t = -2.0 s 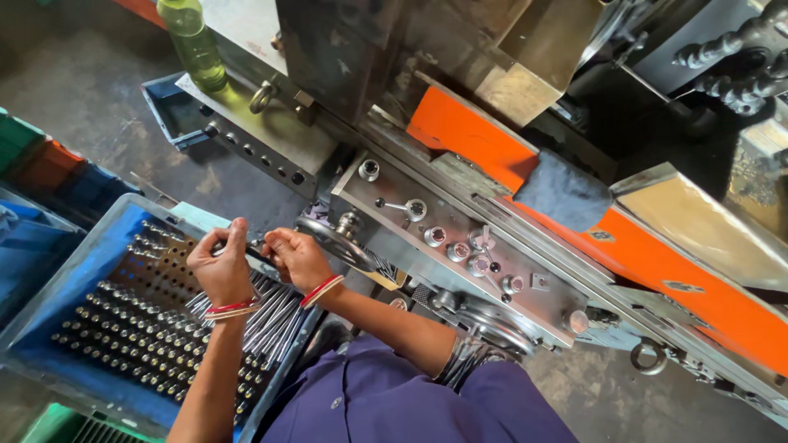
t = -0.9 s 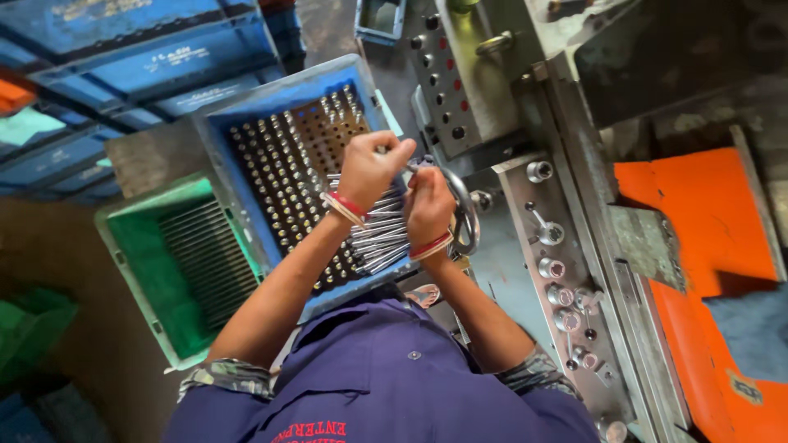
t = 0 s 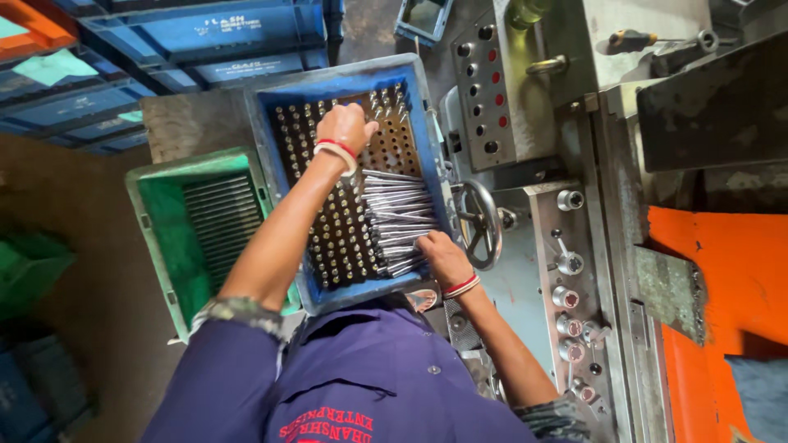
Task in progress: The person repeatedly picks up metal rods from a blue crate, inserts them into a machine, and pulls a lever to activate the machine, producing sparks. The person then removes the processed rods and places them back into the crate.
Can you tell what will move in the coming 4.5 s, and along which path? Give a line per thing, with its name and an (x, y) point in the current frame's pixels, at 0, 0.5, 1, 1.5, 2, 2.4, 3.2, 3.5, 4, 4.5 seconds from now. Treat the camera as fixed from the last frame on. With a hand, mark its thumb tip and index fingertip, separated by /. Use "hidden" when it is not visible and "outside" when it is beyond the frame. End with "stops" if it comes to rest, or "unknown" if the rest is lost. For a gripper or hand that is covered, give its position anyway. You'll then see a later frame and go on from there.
steel rod: hidden (392, 94) (413, 183) (414, 202) (425, 207) (424, 219) (340, 209) (369, 202) outside (772, 350)
small metal drive clamp: (369, 128) (381, 139) (394, 151) (408, 164) (446, 207) (448, 222) (346, 173) (380, 170) outside hidden
thin hex key: hidden hidden hidden hidden (456, 246) (453, 257) (500, 326) hidden hidden hidden
left hand: (377, 125)/(358, 123) (409, 105)/(402, 108) (394, 156)/(389, 172) (403, 165)/(410, 174) (454, 207)/(441, 218) (457, 223)/(443, 241) (343, 151)/(345, 154) (388, 153)/(390, 157) outside outside
right hand: (427, 253)/(422, 248) (438, 265)/(441, 258) (434, 204)/(421, 207) (432, 228)/(441, 234) (459, 261)/(462, 253) (457, 273)/(462, 263) (504, 340)/(494, 358) (466, 419)/(473, 426) outside outside

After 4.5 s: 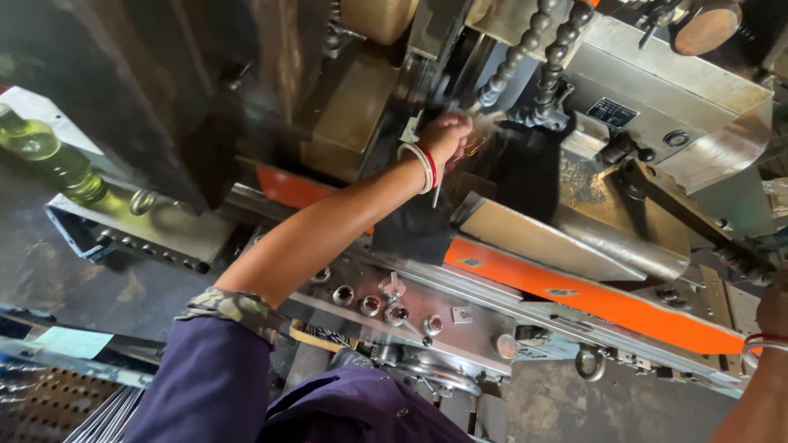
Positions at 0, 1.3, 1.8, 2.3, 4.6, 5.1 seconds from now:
steel rod: (438, 185) hidden (480, 178) (489, 166) (480, 124) (485, 121)
small metal drive clamp: hidden hidden (449, 106) (449, 106) (443, 117) (443, 121)
long dark machine lever: (696, 221) hidden (698, 223) (711, 228) hidden (697, 220)
left hand: (473, 123)/(469, 124) (467, 187)/(467, 183) (490, 111)/(492, 124) (479, 98)/(485, 113) (461, 107)/(465, 111) (459, 106)/(464, 108)

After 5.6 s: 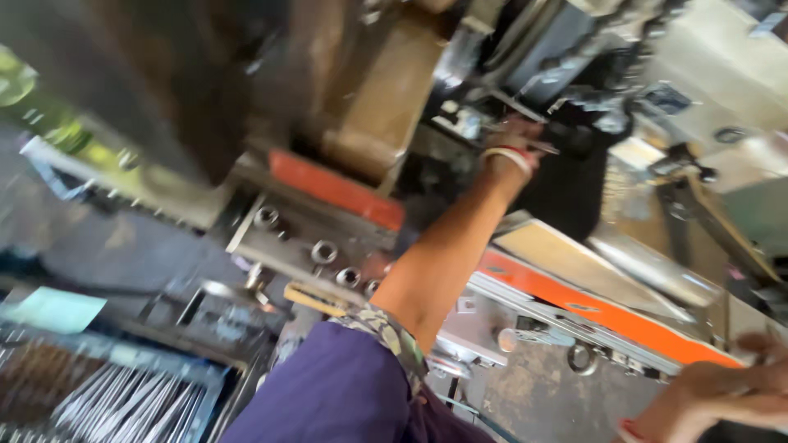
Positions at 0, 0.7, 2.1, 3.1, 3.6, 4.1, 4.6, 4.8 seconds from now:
steel rod: (529, 141) hidden (145, 430) hidden hidden hidden hidden hidden
steel rod: hidden hidden hidden (73, 391) (94, 404) (65, 426) outside outside
small metal drive clamp: (495, 127) hidden outside (17, 425) (40, 423) outside outside outside
left hand: (531, 105)/(529, 99) (136, 236)/(137, 237) outside (8, 399)/(32, 405) (57, 385)/(73, 382) (69, 400)/(78, 402) (108, 398)/(131, 409) (83, 419)/(108, 430)

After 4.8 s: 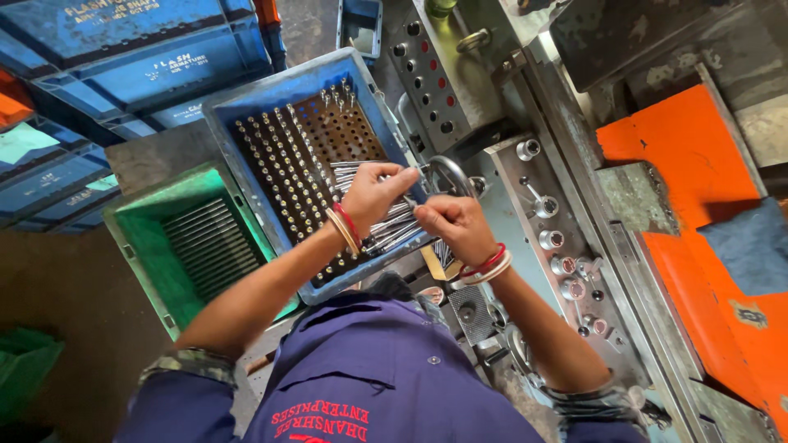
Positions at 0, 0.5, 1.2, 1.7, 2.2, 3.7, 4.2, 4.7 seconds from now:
steel rod: (367, 209) (357, 176) (451, 169) outside (722, 236) hidden hidden (745, 258)
small metal drive clamp: (401, 180) (360, 135) (466, 140) outside hidden hidden hidden hidden
thin hex key: (412, 203) (473, 204) hidden hidden hidden hidden hidden hidden
left hand: (414, 170)/(410, 191) (354, 124)/(357, 134) (479, 121)/(480, 127) outside outside (776, 251)/(764, 251) (783, 246)/(771, 242) outside
right hand: (420, 212)/(424, 227) (479, 214)/(483, 246) (550, 396)/(555, 398) outside outside unknown

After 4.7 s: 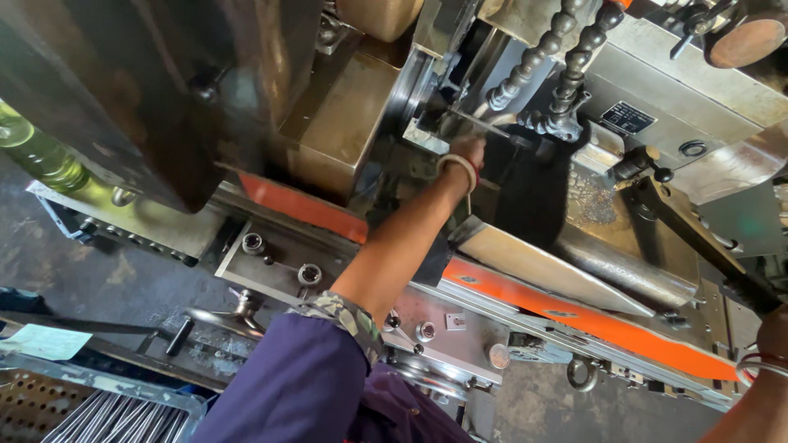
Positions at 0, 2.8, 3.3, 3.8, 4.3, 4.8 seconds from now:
steel rod: (480, 123) (480, 140) (488, 133) (490, 151) (288, 173) (149, 324)
steel rod: (469, 197) (475, 127) (487, 119) (483, 120) (483, 120) hidden
small metal drive clamp: (446, 105) (443, 122) (447, 128) (386, 146) (269, 180) (100, 325)
long dark machine lever: (699, 244) hidden (711, 250) (689, 224) hidden hidden
left hand: (491, 128)/(491, 140) (467, 111)/(471, 124) (465, 107)/(466, 108) (475, 113)/(487, 114) (308, 188)/(287, 163) (114, 296)/(131, 316)

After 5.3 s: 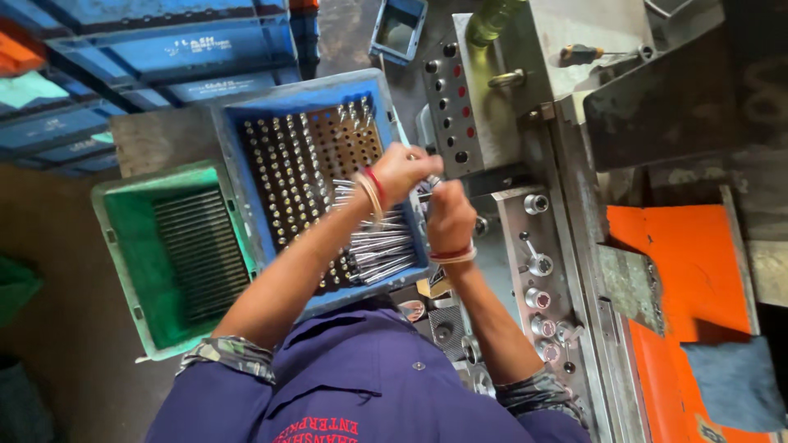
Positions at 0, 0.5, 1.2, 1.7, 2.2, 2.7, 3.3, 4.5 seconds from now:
steel rod: (426, 180) (380, 207) hidden hidden hidden hidden hidden hidden
steel rod: hidden hidden (349, 110) (376, 197) (411, 210) (427, 196) (380, 246) (296, 222)
small metal drive clamp: (416, 158) (371, 159) hidden hidden (392, 188) (431, 196) (437, 218) (301, 184)
thin hex key: hidden hidden hidden hidden hidden (450, 242) (452, 245) (465, 389)
left hand: (438, 160)/(427, 176) (365, 141)/(368, 165) (368, 119)/(355, 121) (359, 172)/(354, 194) (394, 166)/(400, 179) (459, 189)/(444, 188) (450, 201)/(433, 218) (303, 165)/(304, 173)
right hand: (443, 184)/(444, 195) (391, 221)/(390, 214) (412, 278)/(414, 270) (387, 217)/(396, 209) (431, 231)/(441, 237) (463, 253)/(461, 255) (463, 260)/(463, 251) (449, 393)/(452, 414)

